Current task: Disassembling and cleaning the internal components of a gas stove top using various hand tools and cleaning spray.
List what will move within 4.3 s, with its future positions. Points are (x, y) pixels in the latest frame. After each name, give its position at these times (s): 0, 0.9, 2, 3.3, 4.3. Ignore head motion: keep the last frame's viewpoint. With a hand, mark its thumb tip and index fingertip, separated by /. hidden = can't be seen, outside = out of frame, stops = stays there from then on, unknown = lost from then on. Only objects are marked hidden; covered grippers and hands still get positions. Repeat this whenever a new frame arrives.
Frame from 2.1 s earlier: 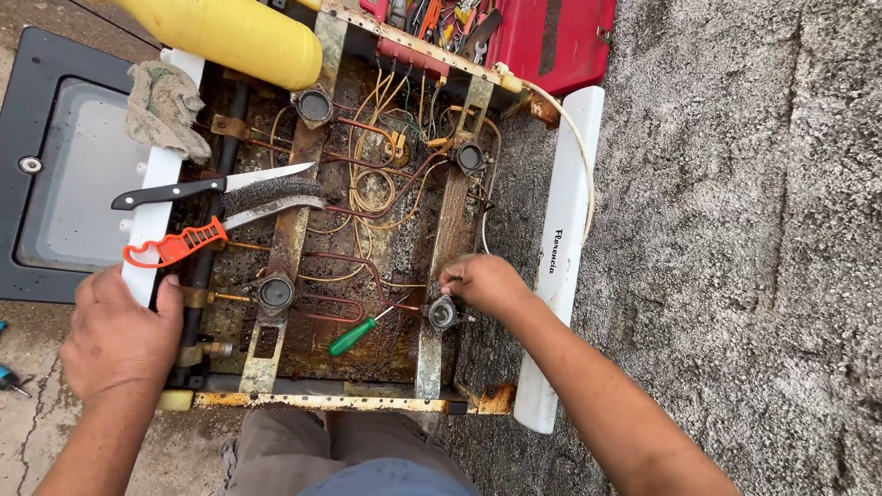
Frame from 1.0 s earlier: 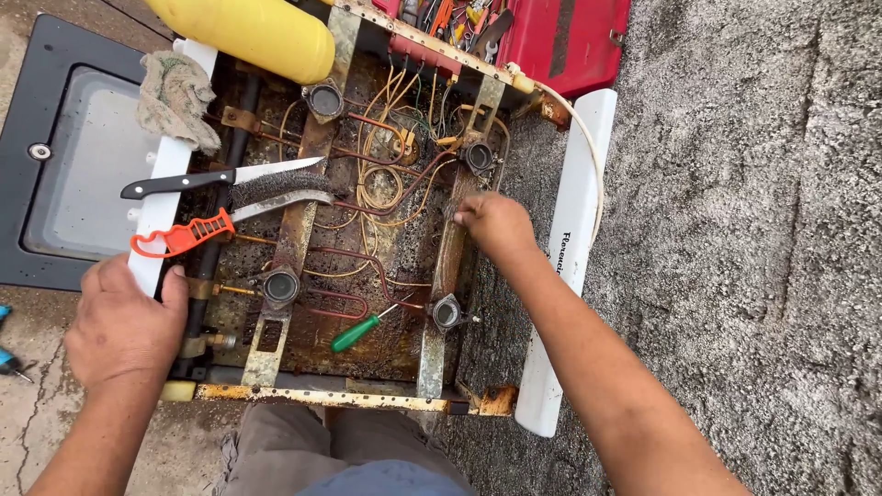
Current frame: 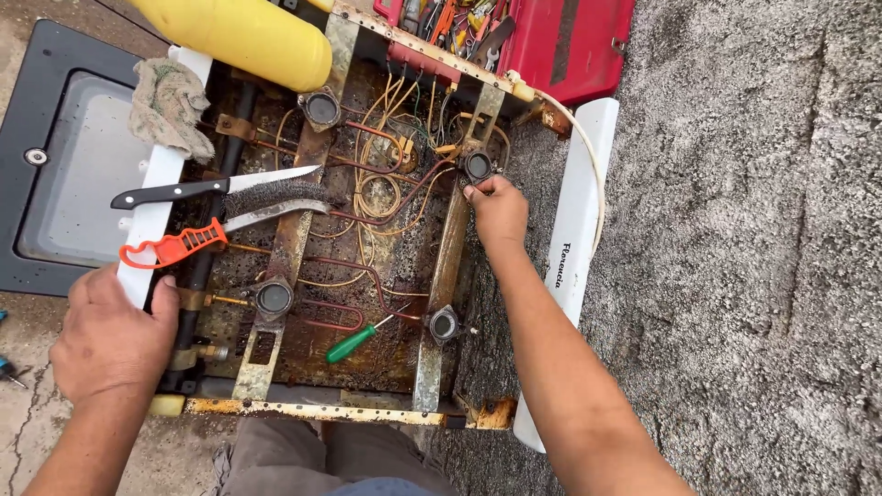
orange-handled wire brush: (227, 223) (227, 223) (227, 223) (227, 223) (264, 286)
steel wool scourer: (475, 194) (503, 246) (428, 349) (434, 353) (304, 257)
left hand: (163, 286)/(114, 276) (163, 276)/(118, 277) (152, 285)/(101, 256) (160, 303)/(121, 253) (223, 324)/(240, 312)
right hand: (470, 191)/(475, 201) (493, 246)/(497, 248) (421, 348)/(425, 351) (428, 360)/(440, 356) (291, 349)/(292, 333)

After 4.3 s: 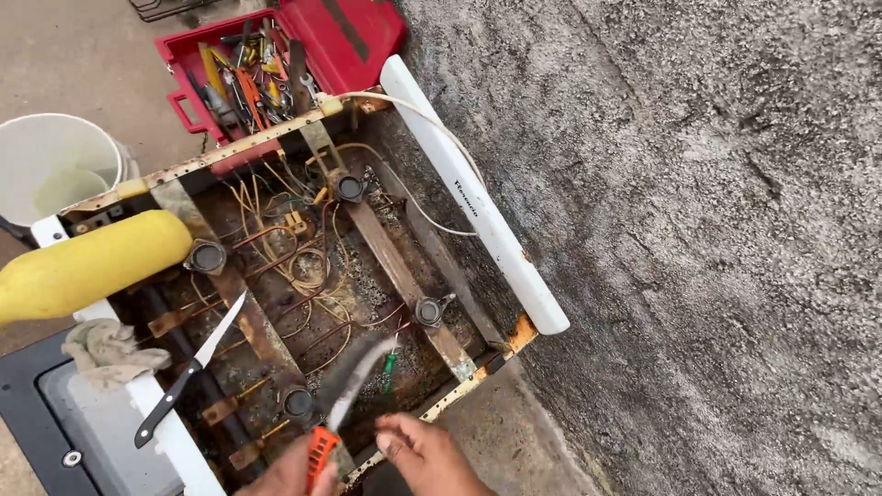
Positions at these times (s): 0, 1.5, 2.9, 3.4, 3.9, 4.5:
orange-handled wire brush: (336, 417) (445, 337) (440, 336) (428, 348) (436, 339) (450, 337)
left hand: (332, 468)/(336, 449) (424, 363)/(412, 360) (408, 367)/(393, 350) (381, 391)/(376, 374) (412, 380)/(393, 344) (423, 368)/(407, 357)
right hand: (386, 443)/(379, 432) (440, 361)/(455, 336) (427, 364)/(443, 339) (430, 386)/(446, 356) (423, 363)/(439, 339) (448, 361)/(467, 338)

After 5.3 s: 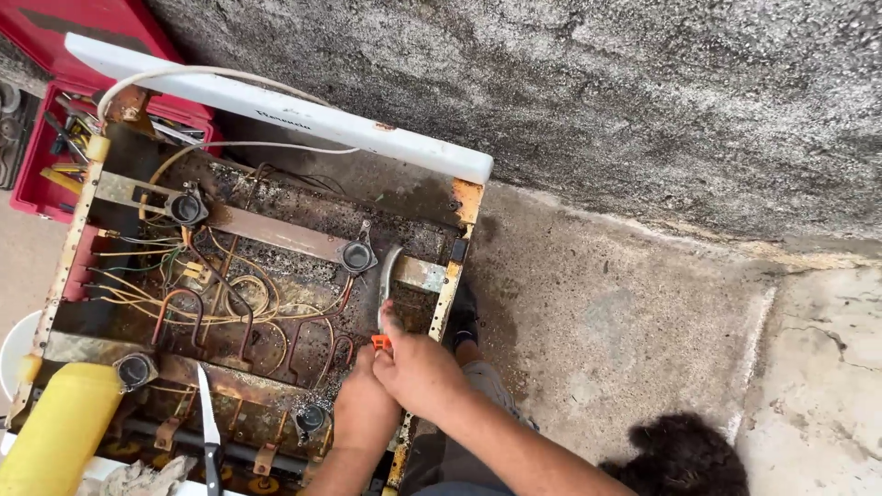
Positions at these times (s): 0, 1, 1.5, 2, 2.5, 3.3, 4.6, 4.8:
orange-handled wire brush: (383, 320) (428, 294) (453, 334) (489, 310) (501, 322) (490, 299) (432, 327) (379, 339)
left hand: (390, 369)/(383, 370) (435, 337)/(431, 340) (460, 370)/(483, 375) (457, 318)/(465, 343) (481, 320)/(495, 332) (454, 360)/(470, 357) (387, 433)/(406, 428) (392, 376)/(412, 403)
right hand: (386, 357)/(392, 310) (429, 325)/(433, 278) (471, 371)/(469, 388) (510, 341)/(520, 336) (517, 339)/(532, 332) (499, 327)/(493, 331) (439, 328)/(433, 359) (401, 395)/(399, 393)

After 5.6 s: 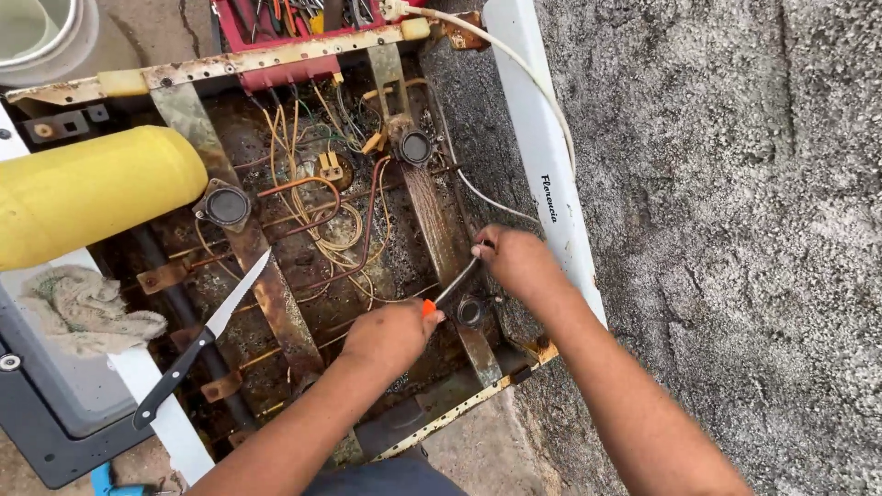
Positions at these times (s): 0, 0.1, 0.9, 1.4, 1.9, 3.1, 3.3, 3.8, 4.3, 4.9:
orange-handled wire brush: (441, 298) (433, 313) (436, 316) (423, 325) (408, 335) (433, 315) (433, 310) (433, 309) (425, 307) (424, 316)
left hand: (432, 316)/(415, 319) (424, 332)/(403, 346) (427, 333)/(409, 352) (414, 344)/(397, 353) (401, 356)/(380, 361) (422, 335)/(400, 340) (420, 328)/(400, 334) (420, 323)/(402, 332) (410, 321)/(393, 328) (415, 334)/(387, 351)
right hand: (479, 254)/(481, 249) (473, 264)/(478, 272) (470, 268)/(472, 270) (461, 279)/(463, 276) (453, 288)/(457, 285) (477, 274)/(483, 277) (471, 268)/(478, 268) (475, 273)/(481, 275) (473, 274)/(479, 278) (464, 269)/(474, 281)

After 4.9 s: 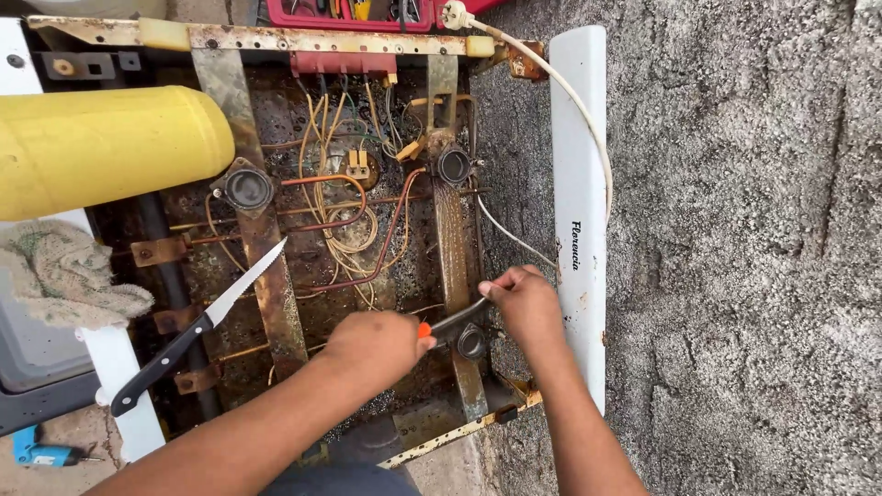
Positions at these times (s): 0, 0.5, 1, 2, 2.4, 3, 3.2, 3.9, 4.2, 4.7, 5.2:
orange-handled wire brush: (438, 327) (409, 358) (433, 380) (449, 387) (447, 395) (438, 352) (444, 406) (441, 379) (446, 383) (436, 368) (440, 399)
left hand: (426, 343)/(394, 353) (393, 413)/(393, 415) (430, 351)/(421, 375) (447, 348)/(436, 372) (443, 358)/(438, 375) (438, 309)/(431, 337) (441, 370)/(429, 397) (437, 340)/(428, 367) (437, 346)/(427, 369) (434, 335)/(423, 361) (435, 366)/(429, 388)
right hand: (489, 287)/(496, 302) (422, 397)/(412, 422) (410, 400)/(421, 412) (441, 406)/(438, 428) (438, 419)/(435, 436) (431, 373)/(419, 389) (437, 429)/(429, 449) (434, 400)/(422, 414) (438, 406)/(429, 423) (432, 387)/(421, 414) (435, 420)/(426, 445)

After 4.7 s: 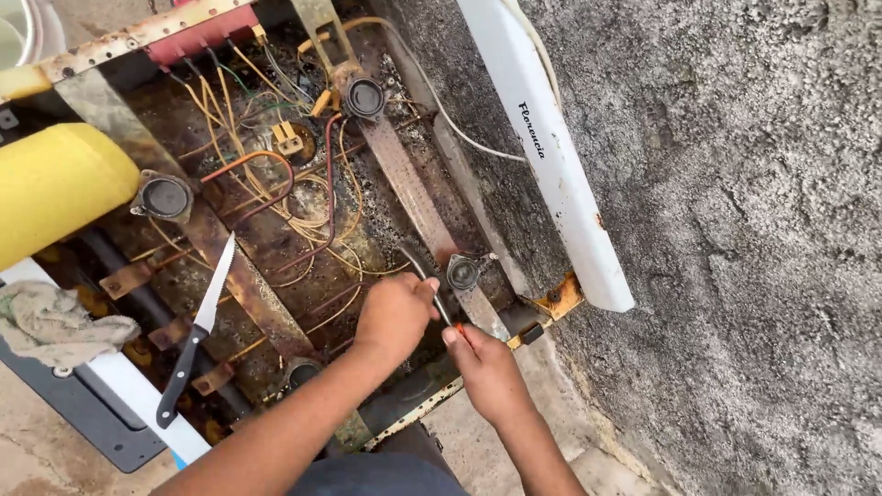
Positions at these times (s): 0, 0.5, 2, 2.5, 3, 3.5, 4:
orange-handled wire brush: (445, 316) (463, 342) (480, 380) (491, 370) (495, 368) (497, 375) (508, 386)
left hand: (428, 287)/(428, 314) (444, 314)/(448, 337) (477, 415)/(457, 407) (514, 386)/(521, 392) (510, 384)/(519, 387) (513, 396)/(524, 407) (523, 409)/(530, 415)
right hand: (451, 334)/(453, 362) (466, 362)/(470, 387) (494, 374)/(465, 367) (498, 357)/(481, 368) (493, 353)/(479, 366) (500, 363)/(486, 382) (511, 371)/(494, 389)

